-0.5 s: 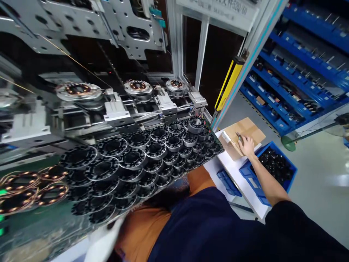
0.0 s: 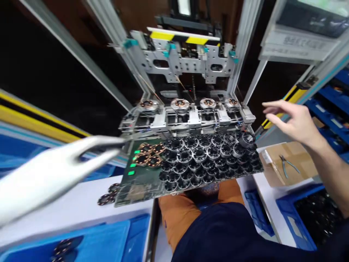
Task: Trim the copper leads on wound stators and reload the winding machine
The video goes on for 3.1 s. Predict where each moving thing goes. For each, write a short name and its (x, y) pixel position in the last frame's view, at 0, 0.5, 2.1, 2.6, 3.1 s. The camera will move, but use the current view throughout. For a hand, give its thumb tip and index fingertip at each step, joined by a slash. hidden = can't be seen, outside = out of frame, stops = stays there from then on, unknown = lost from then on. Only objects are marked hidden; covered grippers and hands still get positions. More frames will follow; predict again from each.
copper-wound stator: (148, 105) (141, 100) hidden hidden (139, 171)
copper-wound stator: (181, 103) (179, 103) (140, 186) (152, 172) (152, 172)
right hand: (264, 118)/(258, 109) (187, 106)/(187, 103) (141, 191)/(140, 193) (159, 131)/(157, 128) (241, 103)/(237, 99)

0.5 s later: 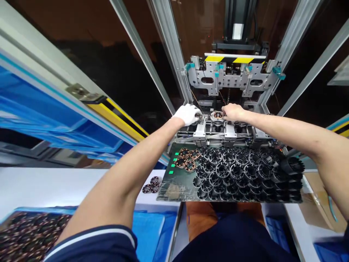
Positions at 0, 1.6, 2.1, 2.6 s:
copper-wound stator: (197, 114) hidden hidden (183, 173)
copper-wound stator: (218, 114) (180, 185) (190, 175) (190, 175)
right hand: (225, 118)/(224, 114) (183, 191)/(182, 193) (204, 141)/(203, 138) (281, 118)/(276, 113)

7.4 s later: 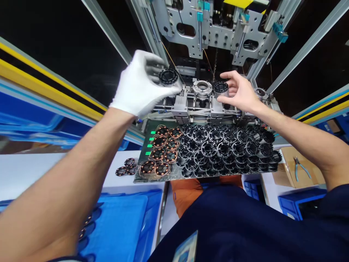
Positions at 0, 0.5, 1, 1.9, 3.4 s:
unwound black and silver stator: (168, 77) (176, 98) (196, 116) (159, 66) hidden
unwound black and silver stator: (221, 88) (219, 101) (233, 114) (203, 74) (232, 97)
left hand: (183, 91)/(168, 66) (189, 105)/(180, 91) (208, 125)/(203, 94) (172, 78)/(165, 63) unknown
right hand: (216, 102)/(217, 83) (213, 112)/(215, 95) (229, 134)/(231, 97) (203, 84)/(200, 70) (287, 148)/(283, 125)

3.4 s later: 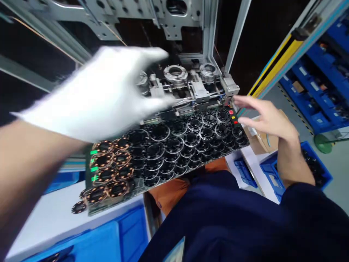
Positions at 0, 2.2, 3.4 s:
unwound black and silver stator: hidden (138, 74) (151, 104)
unwound black and silver stator: hidden (202, 70) (213, 104)
right hand: (236, 123)/(228, 99) (194, 79)/(193, 58) (217, 133)/(202, 78)

